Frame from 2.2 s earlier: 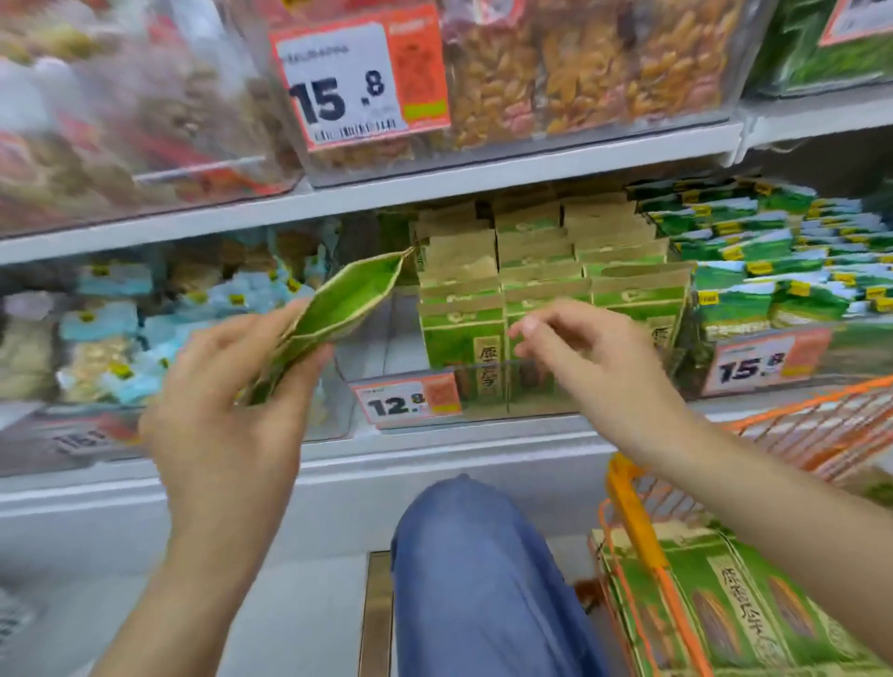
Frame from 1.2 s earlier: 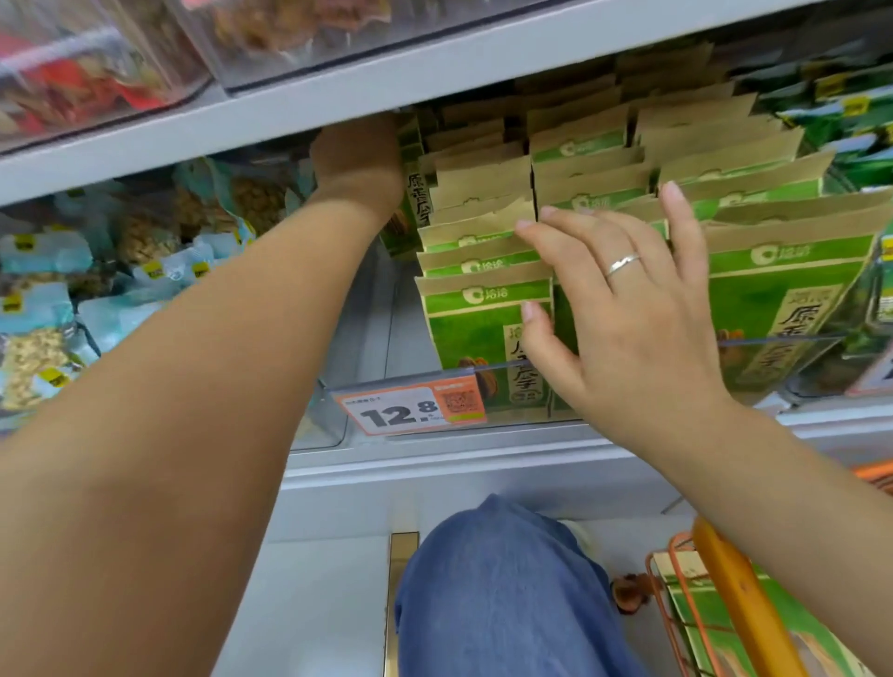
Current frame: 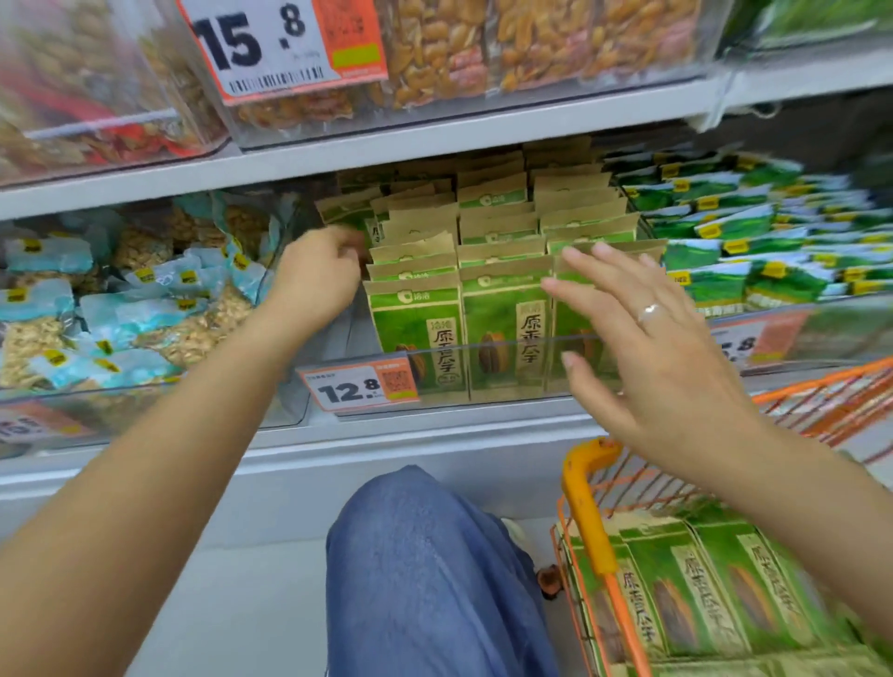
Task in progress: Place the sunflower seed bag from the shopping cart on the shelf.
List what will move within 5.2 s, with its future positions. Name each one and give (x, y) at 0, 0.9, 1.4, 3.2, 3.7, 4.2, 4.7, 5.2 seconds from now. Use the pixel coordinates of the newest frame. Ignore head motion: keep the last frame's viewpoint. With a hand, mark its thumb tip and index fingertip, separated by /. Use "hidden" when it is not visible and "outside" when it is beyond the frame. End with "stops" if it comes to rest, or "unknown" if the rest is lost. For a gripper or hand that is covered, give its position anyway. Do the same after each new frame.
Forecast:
green sunflower seed bag: hidden (873, 600) (802, 535) (372, 214) (364, 217) (355, 221) stops
left hand: (345, 248)/(359, 235) (733, 469)/(740, 454) (707, 382)/(721, 362) (355, 211)/(344, 187) unknown
right hand: (568, 348)/(547, 282) (801, 510)/(745, 470) (814, 501)/(802, 501) (492, 342)/(481, 337) (494, 348)/(482, 342) (495, 344)/(478, 344) (835, 461)/(815, 457) outside

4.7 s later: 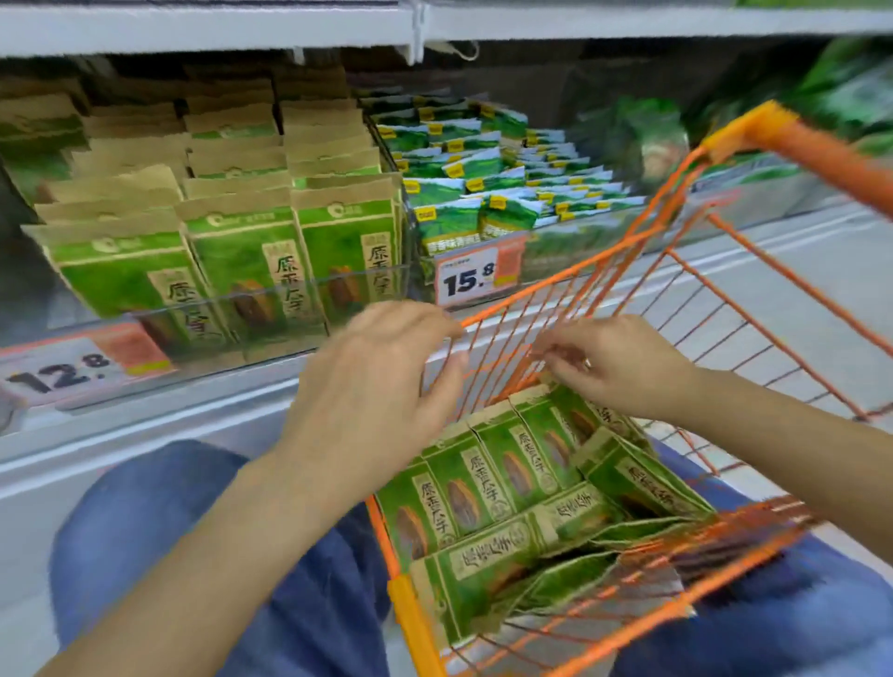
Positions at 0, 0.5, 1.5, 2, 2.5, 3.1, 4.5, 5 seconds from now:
green sunflower seed bag: (642, 482) (642, 484) outside (21, 178) (56, 194) (56, 174) (26, 147) (26, 147)
green sunflower seed bag: (481, 572) (481, 572) hidden hidden hidden hidden (486, 421) (229, 262)
left hand: (454, 350)/(447, 330) (463, 412)/(450, 372) outside outside (33, 166)/outside (38, 184)/outside (450, 333)/(460, 331) (217, 278)/(214, 267)
right hand: (539, 350)/(533, 352) (609, 474)/(633, 456) (212, 250)/(223, 258) (255, 298)/(262, 306) (254, 299)/(257, 307) (256, 300)/(256, 308) (519, 404)/(519, 404) (422, 290)/(411, 301)

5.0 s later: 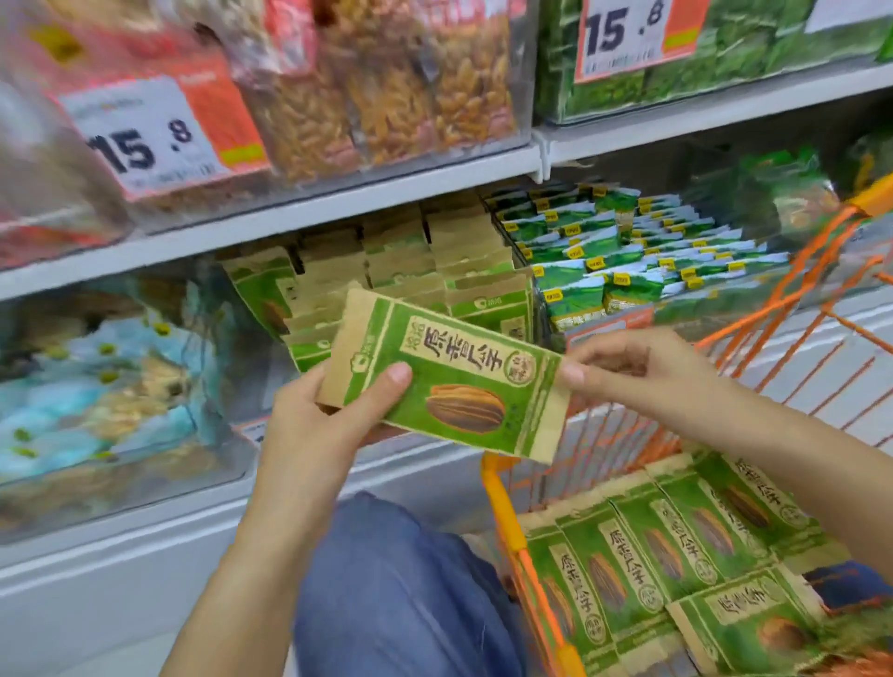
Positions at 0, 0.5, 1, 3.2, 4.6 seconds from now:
green sunflower seed bag: (449, 377) (173, 320) (220, 288) hidden (265, 273)
green sunflower seed bag: hidden hidden hidden (888, 624) (162, 337)
left hand: (417, 376)/(411, 366) (113, 321)/(95, 297) (175, 282)/(164, 272) (689, 488)/(688, 483) (47, 337)/(43, 352)
right hand: (566, 376)/(554, 383) (450, 371)/(439, 349) (486, 367)/(471, 345) (821, 568)/(855, 567) (440, 383)/(420, 352)

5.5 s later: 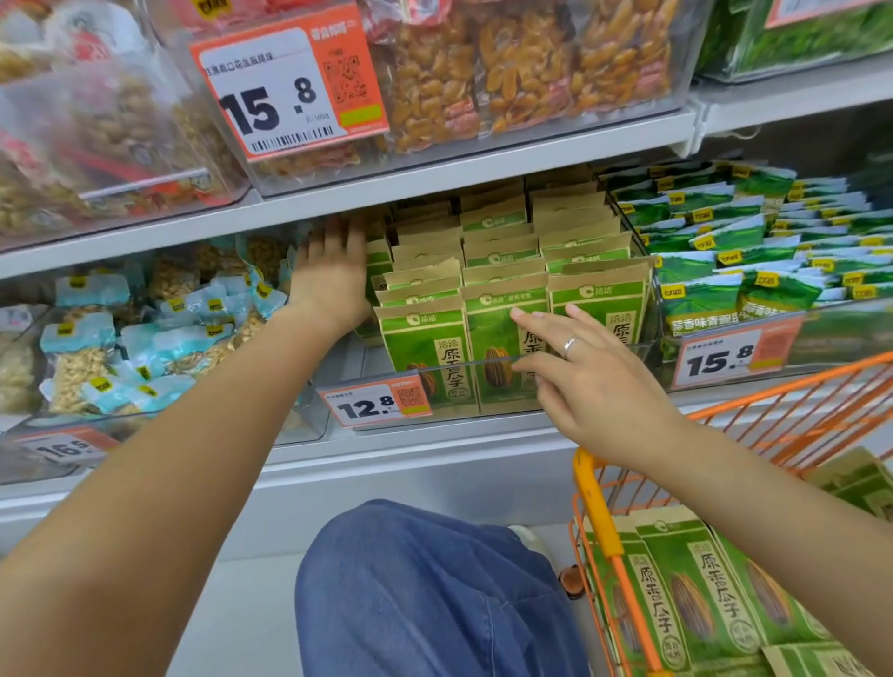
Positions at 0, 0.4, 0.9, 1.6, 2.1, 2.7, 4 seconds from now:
green sunflower seed bag: (374, 272) (373, 287) (364, 289) (364, 289) (364, 289) (364, 289) hidden
green sunflower seed bag: (854, 482) (854, 482) (854, 482) outside (847, 477) (461, 383) (362, 327)
left hand: (357, 290)/(348, 217) (364, 288)/(365, 208) (500, 364)/(505, 358) (738, 487)/(725, 439) (726, 354)/(743, 378) (414, 352)/(405, 367) (356, 301)/(331, 268)
right hand: (542, 374)/(524, 371) (541, 374)/(527, 380) (721, 469)/(702, 475) outside outside/(833, 470) (534, 333)/(537, 321) (542, 379)/(522, 343)

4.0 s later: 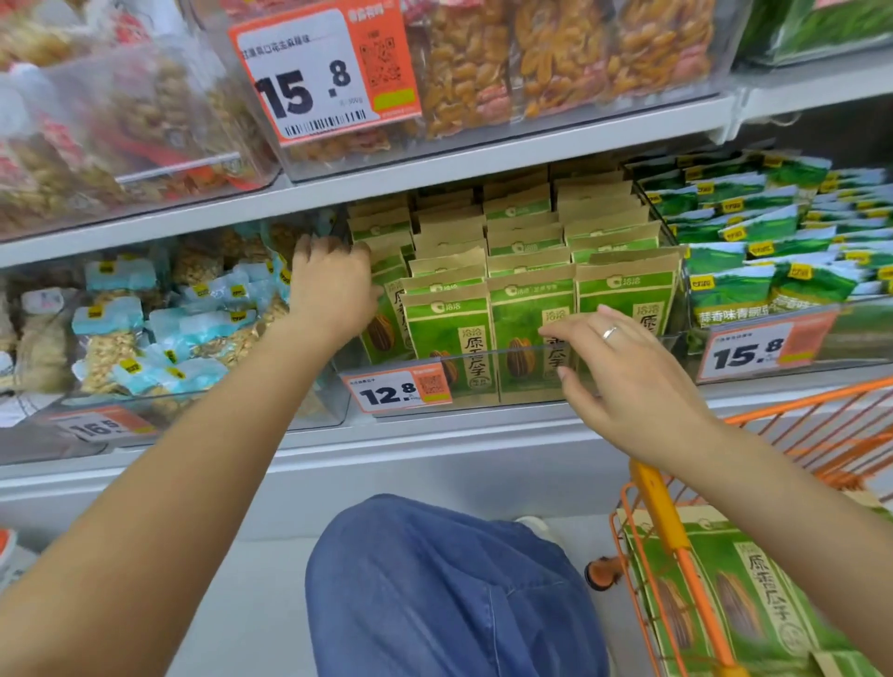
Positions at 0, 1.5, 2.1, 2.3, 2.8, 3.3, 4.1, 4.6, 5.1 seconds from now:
green sunflower seed bag: (384, 314) (447, 321) (447, 321) (447, 321) (447, 321) (447, 321) hidden hidden hidden
green sunflower seed bag: outside outside outside outside (835, 519) (309, 318) (378, 286) (388, 305) (388, 299)
left hand: (378, 289)/(353, 256) (809, 500)/(785, 422) (765, 511)/(758, 468) (776, 514)/(765, 473) (630, 310)/(696, 349) (271, 318)/(276, 314) (366, 271)/(355, 256) (387, 303)/(380, 249) (378, 333)/(364, 249)
right hand: (564, 369)/(545, 333) outside/(881, 548) outside outside/(802, 646) (871, 482)/(829, 478) (539, 366)/(527, 336) (541, 378)/(526, 358) (540, 376)/(527, 362) (542, 383)/(531, 369)

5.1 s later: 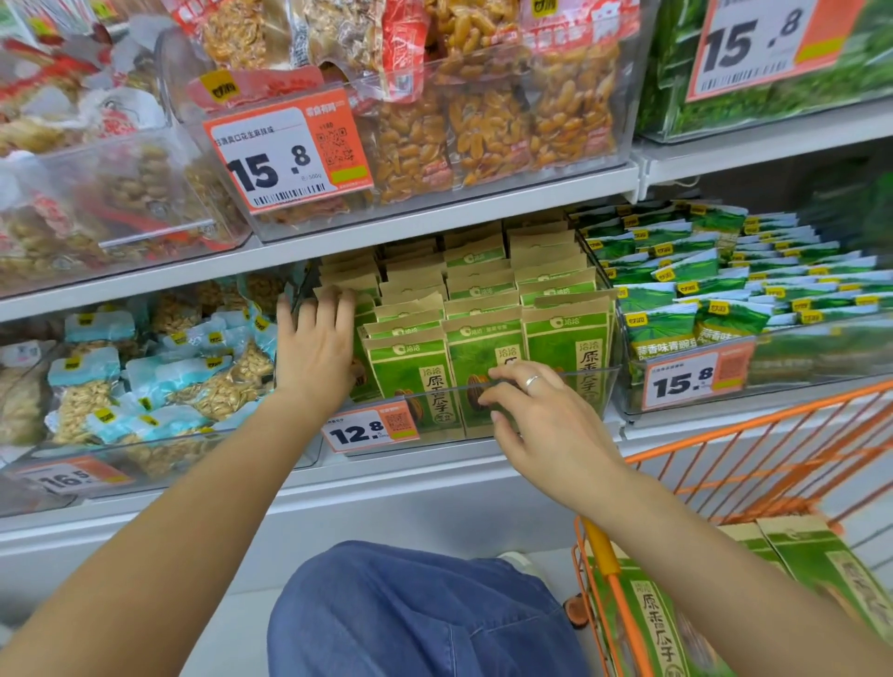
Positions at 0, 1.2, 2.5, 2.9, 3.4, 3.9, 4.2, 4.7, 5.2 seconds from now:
green sunflower seed bag: (357, 342) (350, 375) (350, 375) (350, 375) hidden hidden hidden hidden hidden
green sunflower seed bag: hidden outside (249, 336) (327, 331) (350, 356) (348, 365) stops
green sunflower seed bag: (660, 646) (660, 646) (660, 646) (660, 646) (660, 646) (660, 646) (660, 646) (645, 635) outside
left hand: (349, 374)/(335, 295) (685, 521)/(669, 471) (249, 336)/(218, 313) (315, 327)/(305, 316) (340, 349)/(314, 318) (619, 449)/(630, 434) (676, 472)/(689, 445) (658, 471)/(676, 442) (663, 475)/(690, 449)
right hand: (500, 416)/(489, 403) outside/(836, 667) (477, 390)/(460, 378) (482, 405)/(462, 389) (486, 411)/(464, 392) (709, 475)/(698, 477) (701, 575)/(669, 543) (621, 612)/(619, 528) (643, 615)/(633, 557)

